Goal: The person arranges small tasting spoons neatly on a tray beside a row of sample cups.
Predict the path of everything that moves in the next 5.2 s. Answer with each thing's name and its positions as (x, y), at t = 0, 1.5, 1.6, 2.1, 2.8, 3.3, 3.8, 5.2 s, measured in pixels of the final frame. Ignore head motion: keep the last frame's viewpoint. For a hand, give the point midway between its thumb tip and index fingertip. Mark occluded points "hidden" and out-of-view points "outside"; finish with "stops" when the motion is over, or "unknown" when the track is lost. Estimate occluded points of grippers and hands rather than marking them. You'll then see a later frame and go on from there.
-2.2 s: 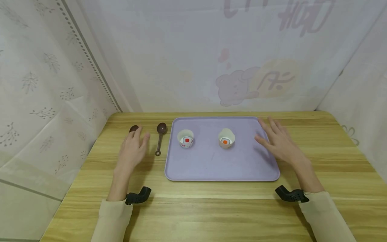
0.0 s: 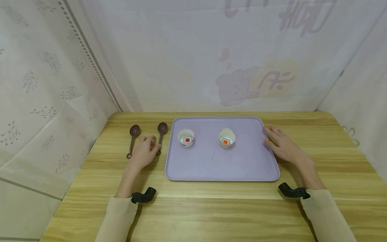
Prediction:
brown measuring spoon: (161, 137) (160, 137) (160, 137) (159, 136) (159, 135) (158, 132) (158, 130) (166, 126)
left hand: (152, 141) (152, 143) (152, 143) (152, 143) (152, 141) (153, 139) (154, 137) (161, 134)

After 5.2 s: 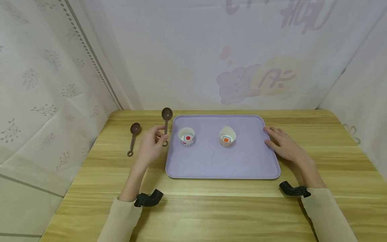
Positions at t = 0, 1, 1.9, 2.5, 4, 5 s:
brown measuring spoon: (166, 124) (176, 125) (187, 127) (190, 127) (199, 129) (203, 132)
left hand: (161, 132) (172, 133) (184, 135) (186, 135) (195, 138) (199, 140)

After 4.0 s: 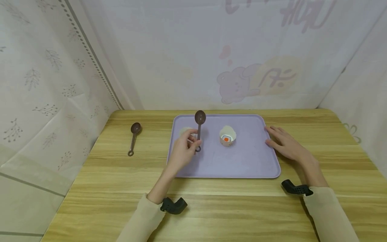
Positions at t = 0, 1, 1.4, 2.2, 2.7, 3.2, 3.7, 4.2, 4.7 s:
brown measuring spoon: (200, 128) (204, 131) (205, 133) (203, 136) stops
left hand: (195, 137) (199, 139) (201, 140) stops

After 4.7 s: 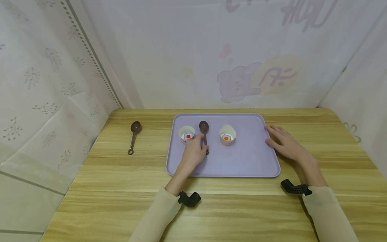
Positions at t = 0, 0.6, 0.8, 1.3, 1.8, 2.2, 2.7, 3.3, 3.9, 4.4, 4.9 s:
left hand: (201, 142) (201, 142) (202, 141) (202, 140) (203, 140) (205, 140) (207, 139) (206, 135) (202, 132) (197, 131) (190, 129)

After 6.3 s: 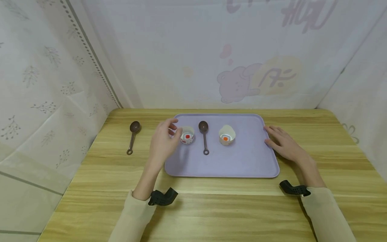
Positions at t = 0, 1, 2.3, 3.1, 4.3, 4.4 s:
left hand: (174, 126) (162, 123) (139, 120) (131, 122) (123, 129) (123, 130)

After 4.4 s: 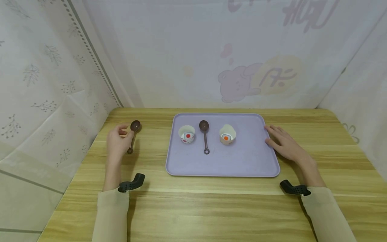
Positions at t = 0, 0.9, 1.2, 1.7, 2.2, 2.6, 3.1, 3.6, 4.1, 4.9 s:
brown measuring spoon: (134, 135) (134, 135) (134, 135) (134, 135) (135, 135) (135, 135) (135, 135) (136, 130) (137, 127) (141, 122)
left hand: (123, 129) (125, 135) (126, 135) (128, 137) (128, 137) (129, 137) (129, 136) (130, 132) (133, 128) (136, 123)

